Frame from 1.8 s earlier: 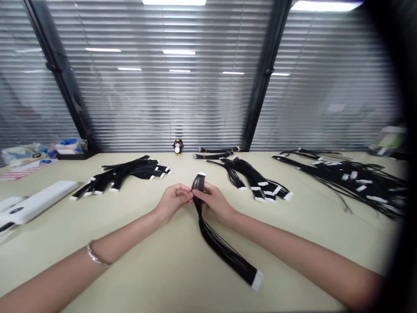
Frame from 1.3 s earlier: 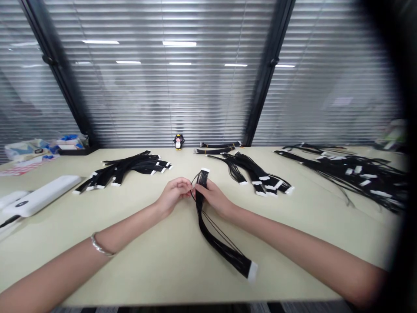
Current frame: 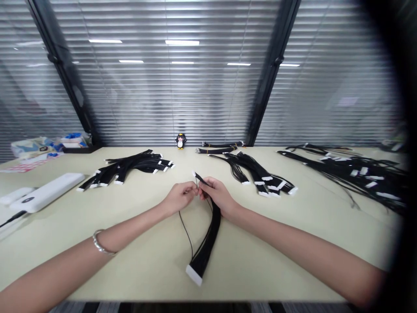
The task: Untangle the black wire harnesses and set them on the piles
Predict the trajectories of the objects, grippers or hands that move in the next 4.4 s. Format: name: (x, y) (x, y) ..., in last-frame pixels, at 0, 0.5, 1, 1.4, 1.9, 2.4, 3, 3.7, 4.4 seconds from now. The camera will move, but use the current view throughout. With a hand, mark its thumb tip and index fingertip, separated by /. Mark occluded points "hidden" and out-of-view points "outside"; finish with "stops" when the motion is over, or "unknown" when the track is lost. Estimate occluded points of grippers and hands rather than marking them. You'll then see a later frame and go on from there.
black wire harness with white connectors: (214, 223) (217, 225) (214, 226) (216, 224) (216, 224) (217, 225) (222, 225) (207, 226) (204, 223)
left hand: (200, 190)/(200, 196) (193, 184)/(194, 187) (189, 180)/(191, 181) (195, 189)/(193, 191) (196, 186)/(195, 185) (194, 186)/(191, 187) (192, 185)/(194, 188) (194, 182)/(195, 184) (188, 180)/(188, 179)
right hand: (201, 183)/(201, 187) (198, 184)/(200, 190) (199, 184)/(198, 185) (200, 186)/(200, 187) (198, 188)/(197, 189) (197, 189)/(197, 192) (196, 190)/(196, 194) (196, 191)/(196, 192) (197, 188)/(196, 190)

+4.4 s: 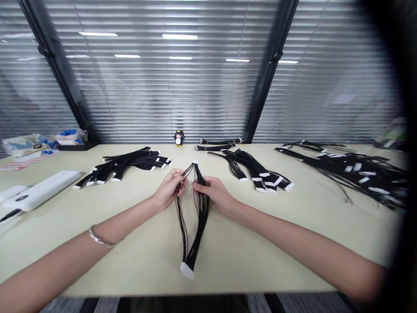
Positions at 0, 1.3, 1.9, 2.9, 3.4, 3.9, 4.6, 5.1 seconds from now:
left hand: (186, 176)/(186, 176) (190, 181)/(189, 186) (191, 180)/(190, 184) (194, 181)/(192, 183) (192, 180)/(190, 186) (191, 181)/(190, 178) (189, 182)/(189, 181) (186, 183)/(188, 185)

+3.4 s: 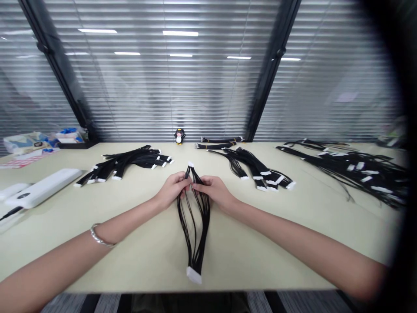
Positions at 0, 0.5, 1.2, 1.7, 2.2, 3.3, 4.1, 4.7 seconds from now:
black wire harness with white connectors: (203, 219) (204, 219) (205, 220) (201, 220) (209, 220) (193, 220) (189, 220) (183, 221)

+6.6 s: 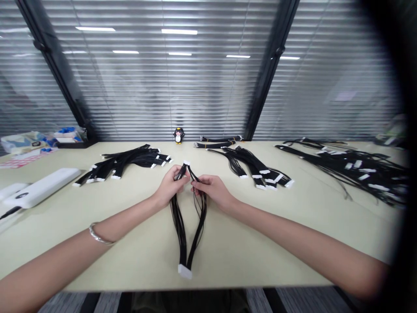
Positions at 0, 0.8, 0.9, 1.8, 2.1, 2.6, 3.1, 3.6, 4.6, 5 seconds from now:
black wire harness with white connectors: (180, 219) (184, 219) (184, 219) (196, 218) (189, 219) (186, 220) (186, 220) (191, 219) (190, 219) (187, 220)

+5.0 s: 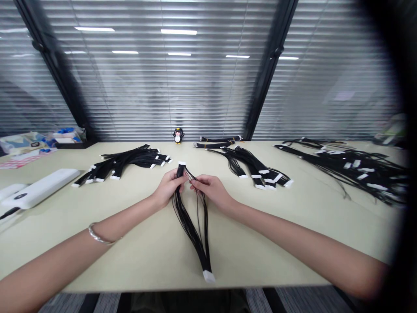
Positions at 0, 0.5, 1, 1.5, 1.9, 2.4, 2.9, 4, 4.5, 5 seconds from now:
black wire harness with white connectors: (186, 220) (186, 222) (180, 223) (183, 224) (182, 224) (183, 225) (183, 225) (177, 224) (177, 228) (184, 227)

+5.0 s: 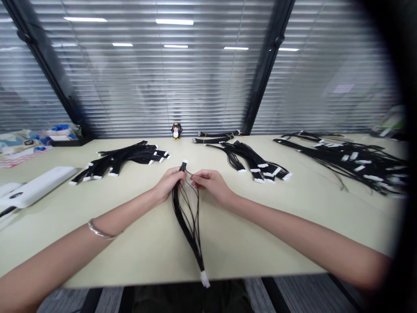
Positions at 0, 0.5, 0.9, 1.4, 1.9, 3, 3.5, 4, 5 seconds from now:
black wire harness with white connectors: (184, 222) (175, 219) (178, 220) (166, 211) (186, 194) (243, 158) (254, 165) hidden hidden
black wire harness with white connectors: hidden hidden hidden hidden hidden (111, 157) (110, 157) (106, 126) (184, 215)
left hand: (186, 177)/(186, 178) (190, 176)/(190, 173) (190, 178)/(190, 175) (180, 165)/(183, 167) (172, 150)/(175, 155) (115, 150)/(115, 147) (114, 161)/(111, 156) (114, 122)/(106, 118) (178, 182)/(185, 181)
right hand: (195, 177)/(193, 182) (193, 179)/(192, 184) (194, 177)/(194, 183) (188, 187)/(191, 193) (174, 183)/(174, 186) (236, 155)/(241, 155) (240, 164)/(240, 163) (203, 174)/(200, 171) (182, 201)/(173, 199)

